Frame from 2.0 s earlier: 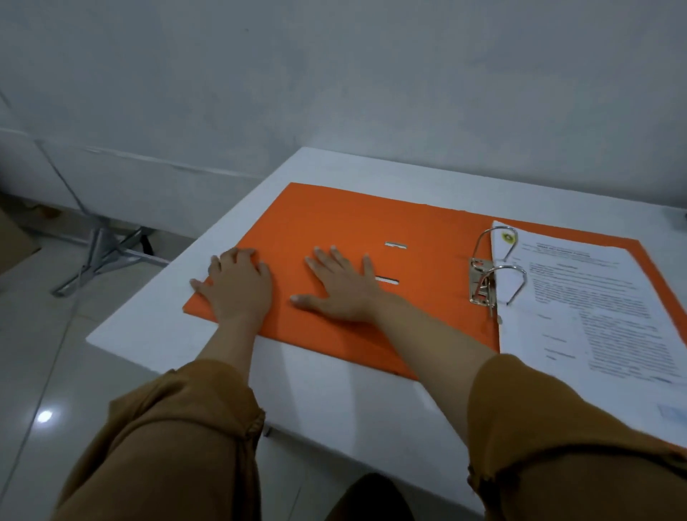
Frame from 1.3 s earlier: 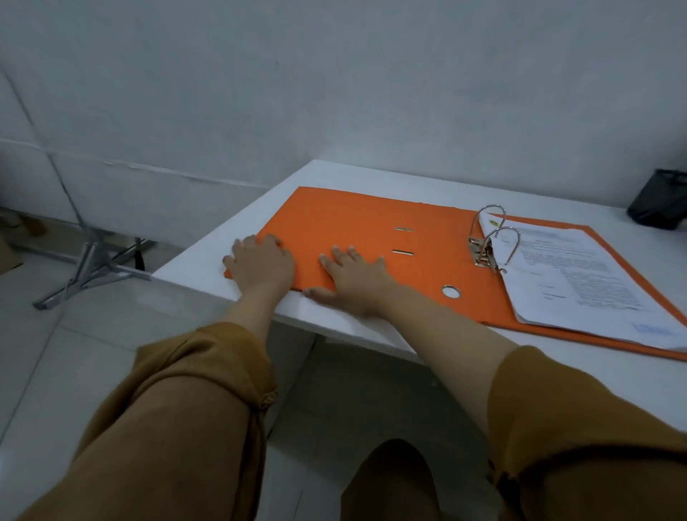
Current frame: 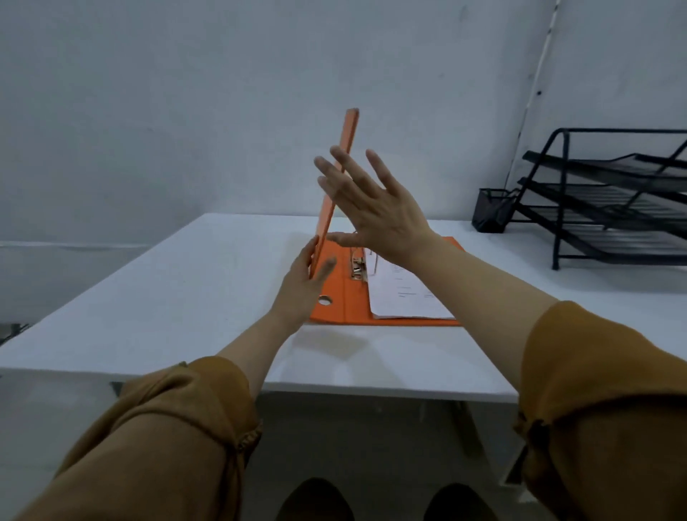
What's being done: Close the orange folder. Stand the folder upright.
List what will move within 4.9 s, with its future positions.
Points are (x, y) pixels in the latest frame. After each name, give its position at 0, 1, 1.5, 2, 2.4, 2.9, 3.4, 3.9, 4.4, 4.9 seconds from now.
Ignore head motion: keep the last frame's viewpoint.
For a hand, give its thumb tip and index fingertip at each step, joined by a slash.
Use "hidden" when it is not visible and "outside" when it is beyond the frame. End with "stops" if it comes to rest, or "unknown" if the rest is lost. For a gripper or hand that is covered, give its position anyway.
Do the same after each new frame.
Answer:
orange lever arch folder: (354, 263) (418, 258) (415, 263) (413, 262) (408, 260) (409, 260) (410, 254) (391, 254) (377, 255) (380, 253)
left hand: (333, 249)/(319, 233) (410, 288)/(397, 253) (415, 302)/(405, 264) (412, 298)/(406, 267) (400, 272)/(400, 273) (379, 251)/(385, 241) (365, 226)/(368, 225) (362, 226)/(362, 226) (374, 235)/(353, 247) (344, 257)/(310, 229)
right hand: (331, 225)/(332, 167) (431, 293)/(437, 276) (434, 313)/(434, 276) (438, 310)/(434, 278) (442, 294)/(435, 268) (463, 274)/(451, 257) (366, 253)/(382, 237) (397, 274)/(385, 236) (426, 264)/(397, 245) (396, 271)/(393, 237)

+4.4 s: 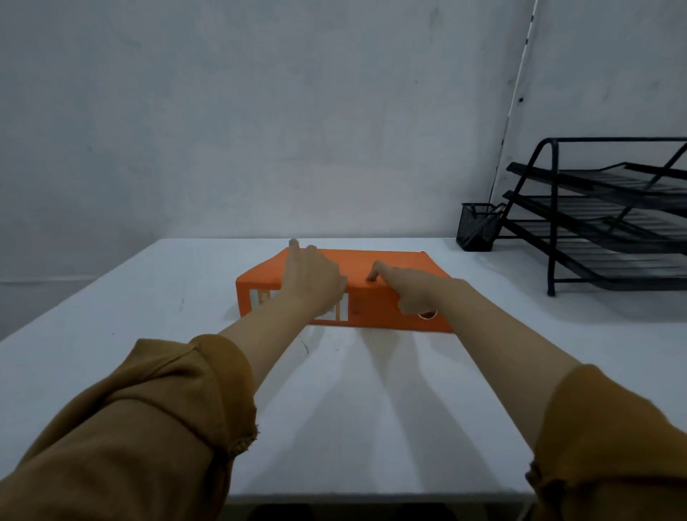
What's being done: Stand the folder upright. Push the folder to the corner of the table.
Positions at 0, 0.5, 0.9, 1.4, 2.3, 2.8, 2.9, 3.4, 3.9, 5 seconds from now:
orange lever arch folder: (352, 285) (354, 283) (351, 284) (358, 238) (405, 209) (399, 204) (393, 204) (325, 206) (177, 211) (71, 193)
left hand: (342, 269)/(318, 284) (309, 296)/(268, 262) (290, 302)/(249, 274) (314, 181)/(299, 133) (399, 258)/(389, 228) (391, 286)/(370, 254) (381, 285)/(364, 257) (315, 297)/(302, 267) (174, 308)/(160, 277) (65, 284)/(65, 257)
right hand: (405, 301)/(370, 278) (369, 311)/(366, 269) (368, 306)/(365, 268) (384, 260)/(396, 229) (410, 260)/(419, 243) (400, 278)/(403, 264) (397, 281)/(399, 263) (331, 289)/(341, 266) (191, 299)/(210, 272) (100, 285)/(119, 264)

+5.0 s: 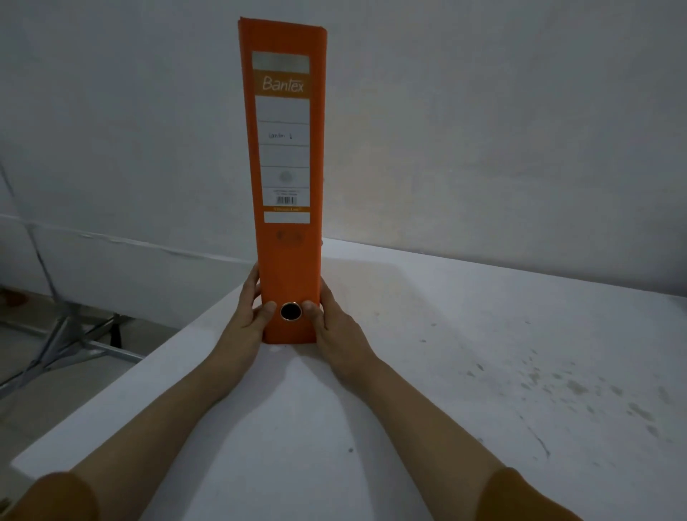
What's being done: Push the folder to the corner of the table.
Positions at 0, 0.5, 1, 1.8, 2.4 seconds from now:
orange lever arch folder: (287, 185) (276, 169) (285, 171) stops
left hand: (282, 295)/(263, 254) (266, 267)/(260, 245) (263, 258)/(258, 244) (267, 269)/(265, 274) (338, 327)/(312, 309)
right hand: (298, 295)/(304, 268) (286, 281)/(298, 257) (292, 280)/(306, 251) (307, 290)/(318, 272) (387, 332)/(396, 310)

